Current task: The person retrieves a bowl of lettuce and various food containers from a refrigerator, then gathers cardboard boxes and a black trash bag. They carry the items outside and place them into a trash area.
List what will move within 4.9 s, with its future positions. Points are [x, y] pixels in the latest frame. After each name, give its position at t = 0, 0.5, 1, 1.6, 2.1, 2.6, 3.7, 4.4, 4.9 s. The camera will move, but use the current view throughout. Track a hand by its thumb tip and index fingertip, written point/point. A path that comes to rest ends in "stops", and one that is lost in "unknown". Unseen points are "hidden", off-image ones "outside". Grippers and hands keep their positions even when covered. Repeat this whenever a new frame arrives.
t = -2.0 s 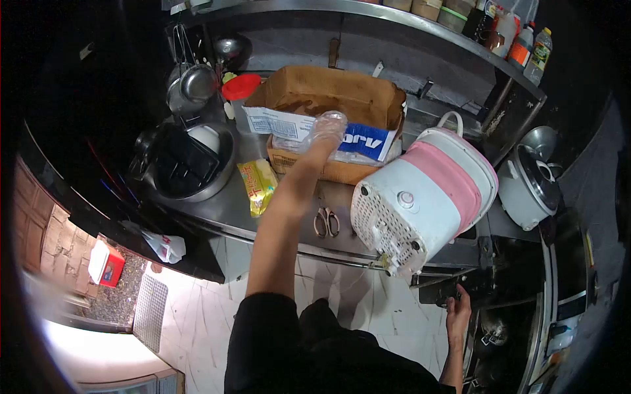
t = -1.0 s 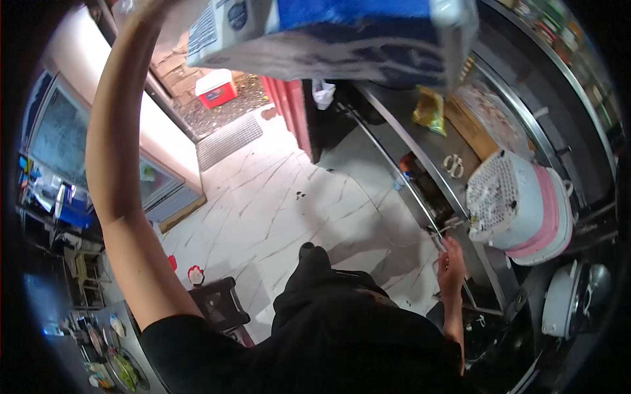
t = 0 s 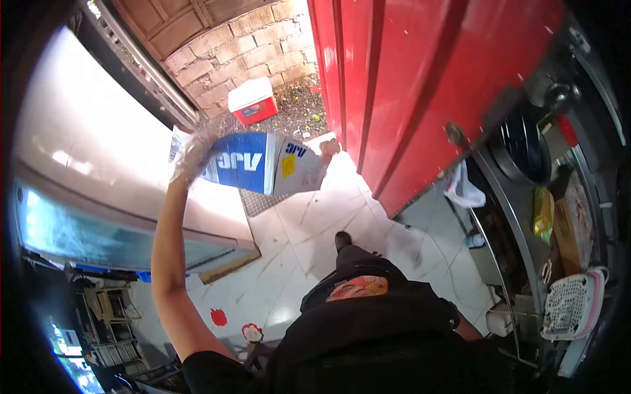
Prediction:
blue and white AJC cardboard box: [251, 163] [252, 92] [260, 53] [245, 67] [264, 70] [296, 68] [424, 62] [475, 85] [487, 96]
left hand: [217, 149]/[217, 137] [221, 83]/[223, 79] [238, 51]/[239, 48] [238, 66]/[237, 63] [257, 69]/[256, 65] [294, 66]/[294, 63] [420, 63]/[422, 62] [471, 78]/[473, 77] [483, 89]/[484, 86]
right hand: [434, 306]/[434, 306] [383, 222]/[387, 226] [297, 217]/[299, 219] [304, 173]/[308, 173] [279, 177]/[282, 179] [287, 150]/[290, 152] [430, 82]/[422, 92] [458, 122]/[459, 130] [494, 138]/[495, 143]

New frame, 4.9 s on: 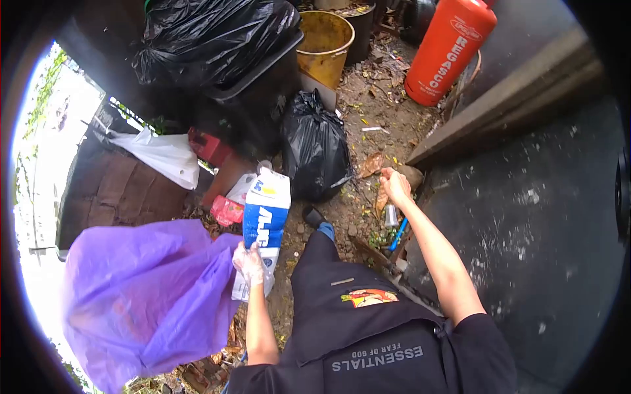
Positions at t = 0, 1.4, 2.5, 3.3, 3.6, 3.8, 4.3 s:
blue and white AJC cardboard box: [263, 227] [244, 196] [242, 188] [244, 166] [251, 170] [262, 174] [271, 166]
small tied black trash bag: [315, 148] [312, 145] [376, 28] outside [306, 27] [312, 36] [314, 39]
left hand: [255, 243]/[246, 243] [233, 227]/[227, 231] [234, 217]/[223, 217] [239, 197]/[226, 205] [250, 198]/[243, 206] [263, 194]/[254, 202] [273, 190]/[266, 197]
right hand: [381, 176]/[383, 169] [328, 124]/[331, 128] outside outside [310, 16]/[311, 16] [317, 28]/[315, 25] [325, 86]/[326, 84]

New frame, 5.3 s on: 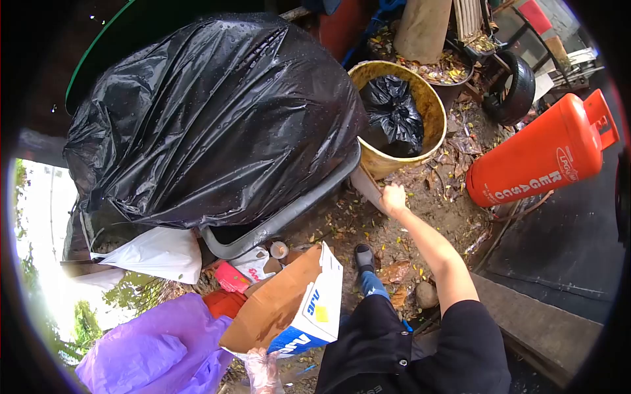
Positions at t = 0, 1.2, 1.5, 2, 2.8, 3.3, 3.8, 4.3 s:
blue and white AJC cardboard box: [288, 305] [313, 253] [312, 252] [317, 256] [296, 275] [295, 276] [312, 267] [360, 251]
flattened brown and white Y95-16oz cardboard: [369, 187] [380, 207] [370, 205] [374, 196] [510, 249] [538, 194] [559, 199] [551, 191]
left hand: [278, 352]/[269, 352] [299, 272]/[288, 266] [302, 265]/[290, 260] [304, 275]/[292, 270] [277, 305]/[268, 296] [281, 302]/[270, 295] [302, 292]/[292, 286] [370, 267]/[359, 251]
right hand: [380, 196]/[383, 194] [427, 257]/[429, 254] [403, 249]/[413, 232] [393, 227]/[393, 224] [559, 241]/[560, 230] [579, 198]/[579, 192] [602, 190]/[602, 181] [591, 188]/[592, 174]

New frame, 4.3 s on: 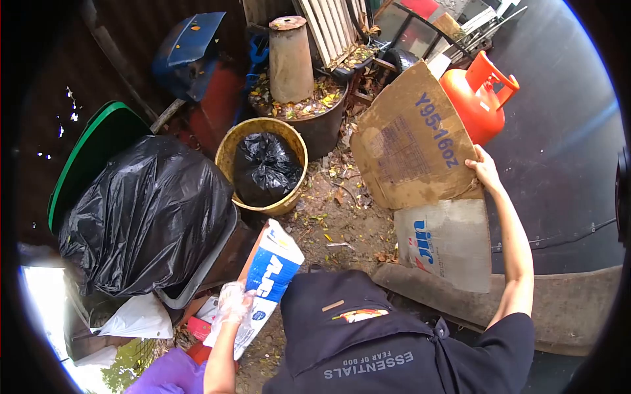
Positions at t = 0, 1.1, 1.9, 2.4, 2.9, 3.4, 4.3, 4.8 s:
blue and white AJC cardboard box: [261, 281] [284, 104] [288, 72] [261, 100] stops
flattened brown and white Y95-16oz cardboard: [429, 177] [440, 120] [408, 39] [453, 54] [458, 88] [351, 54] [314, 45] [299, 54]
left hand: [255, 291]/[247, 282] [284, 32]/[275, 30] [297, 55]/[283, 52] [362, 72]/[347, 44] [395, 150]/[379, 106] [295, 107]/[271, 85] [283, 220]/[262, 223] [307, 88]/[274, 85]
right hand: [468, 160]/[465, 147] [508, 94]/[508, 74] [460, 19]/[455, 8] [508, 40]/[504, 29] [515, 54]/[507, 43] outside outside [291, 38]/[285, 26]

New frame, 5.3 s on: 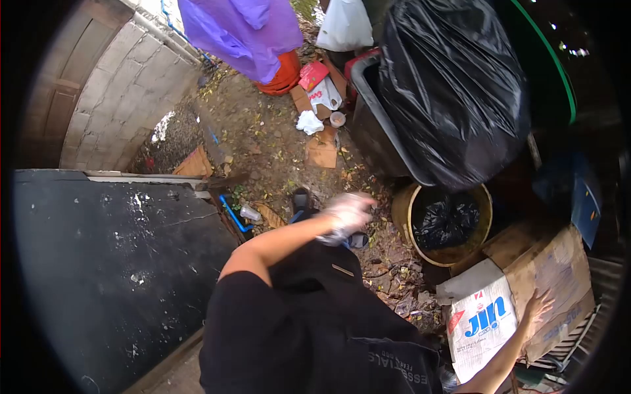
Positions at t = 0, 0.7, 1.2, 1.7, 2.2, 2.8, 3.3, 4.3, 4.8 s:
flattened brown cardboard with pink tape: [194, 164] [194, 164] [194, 164] [194, 164] [194, 164] [187, 179] [183, 174] [173, 113] [219, 112]
left hand: [366, 219]/[371, 203] [202, 214]/[201, 216] [190, 173]/[189, 173] [193, 161]/[194, 161] [203, 182]/[206, 180] [200, 185]/[207, 183] [193, 174]/[198, 176] [168, 117]/[166, 119] [207, 111]/[207, 112]
right hand: [536, 287]/[549, 284] [350, 177]/[346, 148] [300, 79]/[301, 77] [282, 59]/[286, 58] [219, 78]/[222, 77] [217, 80]/[220, 78] [217, 79]/[220, 77] [330, 104]/[336, 101] [352, 221]/[363, 209]

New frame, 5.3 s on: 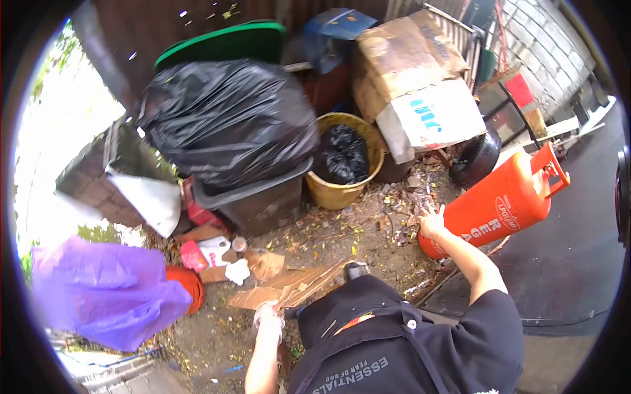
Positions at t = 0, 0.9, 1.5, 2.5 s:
flattened brown cardboard with pink tape: [291, 286] [487, 51] [429, 67] hidden
left hand: [272, 297]/[272, 300] [476, 43]/[471, 37] [418, 122]/[413, 114] outside
right hand: [422, 221]/[420, 215] [458, 253]/[457, 251] [447, 268]/[448, 266] [205, 276]/[203, 275]

